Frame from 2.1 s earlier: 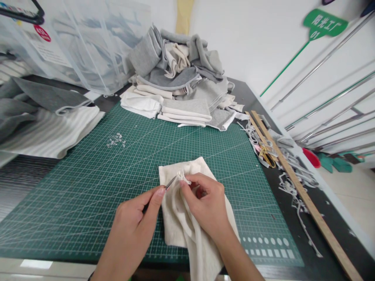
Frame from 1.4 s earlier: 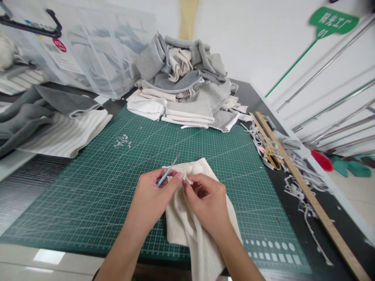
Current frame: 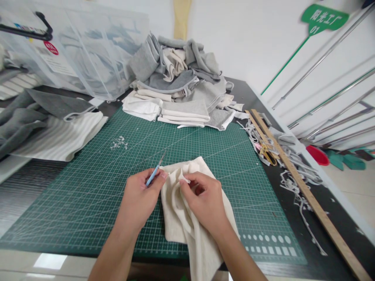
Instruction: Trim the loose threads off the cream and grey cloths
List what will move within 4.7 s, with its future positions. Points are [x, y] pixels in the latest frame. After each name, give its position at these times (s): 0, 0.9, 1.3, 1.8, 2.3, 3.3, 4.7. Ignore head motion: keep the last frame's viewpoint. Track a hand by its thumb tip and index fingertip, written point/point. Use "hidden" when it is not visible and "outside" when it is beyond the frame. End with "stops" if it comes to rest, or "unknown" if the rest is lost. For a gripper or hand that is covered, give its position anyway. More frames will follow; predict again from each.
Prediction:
blue thread snips: [155, 171] [162, 175] [159, 174] [150, 174] [141, 171] [168, 194] [174, 192]
left hand: [169, 173]/[166, 180] [173, 177]/[171, 186] [170, 176]/[167, 185] [163, 175]/[159, 185] [155, 173]/[155, 177] [167, 201]/[172, 195] [175, 203]/[174, 187]
right hand: [184, 181]/[180, 181] [180, 183]/[173, 184] [179, 183]/[174, 183] [180, 181]/[177, 187] [182, 180]/[179, 184] [184, 177]/[180, 181] [184, 176]/[180, 178]

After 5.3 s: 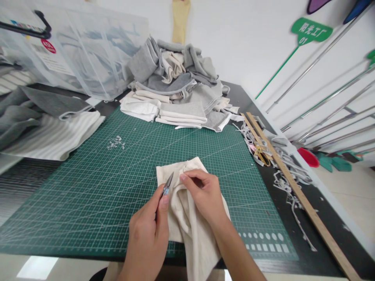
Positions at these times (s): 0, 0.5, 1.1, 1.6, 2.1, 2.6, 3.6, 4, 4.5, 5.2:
blue thread snips: [166, 188] [144, 186] [167, 184] [172, 192] [173, 188] [175, 187] [175, 186] [169, 186] [151, 182] [175, 174]
cream cloth: [190, 215] [190, 216] [188, 214] [189, 211] [186, 207] [188, 206] [189, 208] stops
left hand: [167, 199]/[166, 186] [150, 190]/[148, 176] [172, 185]/[175, 179] [173, 196]/[177, 184] [174, 198]/[175, 178] [175, 198]/[175, 179] [176, 197]/[175, 181] [167, 195]/[169, 181] [167, 183]/[164, 170] [185, 176]/[185, 180]
right hand: [183, 175]/[180, 178] [183, 176]/[181, 177] [186, 174]/[185, 174] stops

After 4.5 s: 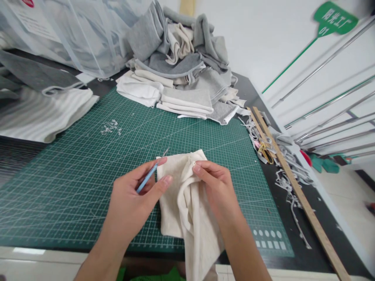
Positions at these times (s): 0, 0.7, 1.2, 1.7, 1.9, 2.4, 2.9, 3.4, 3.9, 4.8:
blue thread snips: [151, 173] [177, 166] [170, 164] [124, 154] [108, 155] [95, 121] [97, 125] [134, 147] [153, 160] [180, 178]
cream cloth: [191, 207] [191, 206] [191, 207] [192, 209] [191, 209] [192, 211] [193, 210] [193, 214] [197, 219] [195, 212]
left hand: [169, 176]/[165, 161] [189, 169]/[189, 173] [184, 167]/[180, 175] [148, 156]/[146, 159] [131, 154]/[128, 155] [102, 124]/[98, 130] [97, 126]/[97, 121] [151, 148]/[161, 149] [175, 174]/[183, 165] [181, 185]/[184, 166]
right hand: [193, 167]/[193, 167] [191, 168]/[191, 166] [191, 168]/[193, 166] [193, 166]/[193, 167] [196, 167]/[195, 170] [204, 168]/[202, 169] [203, 168]/[203, 170] [194, 170]/[195, 165] [195, 173]/[196, 169] [192, 173]/[192, 171]

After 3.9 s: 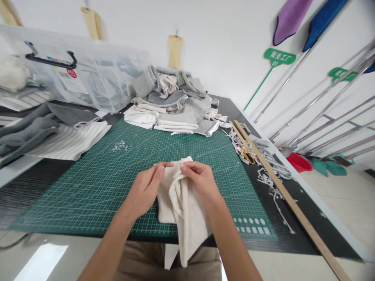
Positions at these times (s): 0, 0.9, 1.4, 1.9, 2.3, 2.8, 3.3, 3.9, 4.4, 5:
blue thread snips: [151, 160] [171, 174] [171, 175] [170, 174] [170, 175] [170, 174] [167, 176] [169, 175] [166, 176] [160, 178]
left hand: [165, 168]/[173, 165] [172, 179]/[173, 165] [171, 179]/[175, 169] [171, 178]/[176, 169] [171, 179]/[174, 170] [170, 178]/[173, 170] [169, 178]/[171, 170] [170, 178]/[172, 171] [168, 177]/[170, 173] [166, 178]/[167, 172]

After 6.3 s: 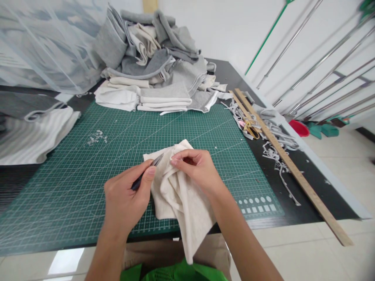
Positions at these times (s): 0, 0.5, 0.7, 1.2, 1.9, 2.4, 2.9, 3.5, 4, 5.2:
blue thread snips: [149, 169] [146, 169] [142, 162] [127, 176] [87, 206] [93, 205] [93, 202] [109, 192] [111, 194] [111, 195]
small white thread scrap: [216, 148] [216, 148] [216, 148] [216, 148] [168, 121] [86, 131] hidden hidden hidden hidden
left hand: [154, 169]/[154, 161] [151, 169]/[153, 161] [144, 165]/[147, 158] [132, 175]/[131, 163] [88, 208]/[91, 191] [98, 206]/[96, 190] [95, 205]/[99, 188] [111, 194]/[114, 181] [115, 195]/[117, 180] [116, 197]/[118, 182]
right hand: [169, 161]/[171, 160] [170, 161]/[172, 160] [172, 159]/[170, 152] [217, 150]/[218, 144] [173, 122]/[171, 125] [103, 128]/[92, 133] [163, 113]/[157, 108] [215, 231]/[209, 222] [201, 256]/[203, 237] [216, 228]/[202, 217]

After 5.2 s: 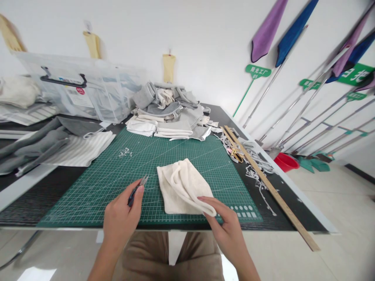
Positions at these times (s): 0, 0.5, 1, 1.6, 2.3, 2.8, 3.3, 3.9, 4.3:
blue thread snips: [138, 189] [138, 188] [140, 188] [142, 188] [141, 189] [155, 174] [162, 176] [167, 175] [167, 175]
cream cloth: [184, 189] [186, 191] [184, 192] [186, 198] [186, 192] [184, 187] [182, 179] stops
left hand: [142, 189]/[141, 182] [143, 189]/[142, 182] [144, 189]/[142, 181] [144, 190]/[143, 181] [143, 192]/[142, 182] [160, 172]/[157, 170] [163, 177]/[165, 171] [169, 178]/[168, 168] [169, 177]/[167, 170]
right hand: [206, 210]/[198, 202] [204, 234]/[192, 218] [202, 202]/[201, 195] [172, 172]/[169, 169] [167, 178]/[165, 171] [170, 171]/[170, 171] [173, 169]/[171, 168] stops

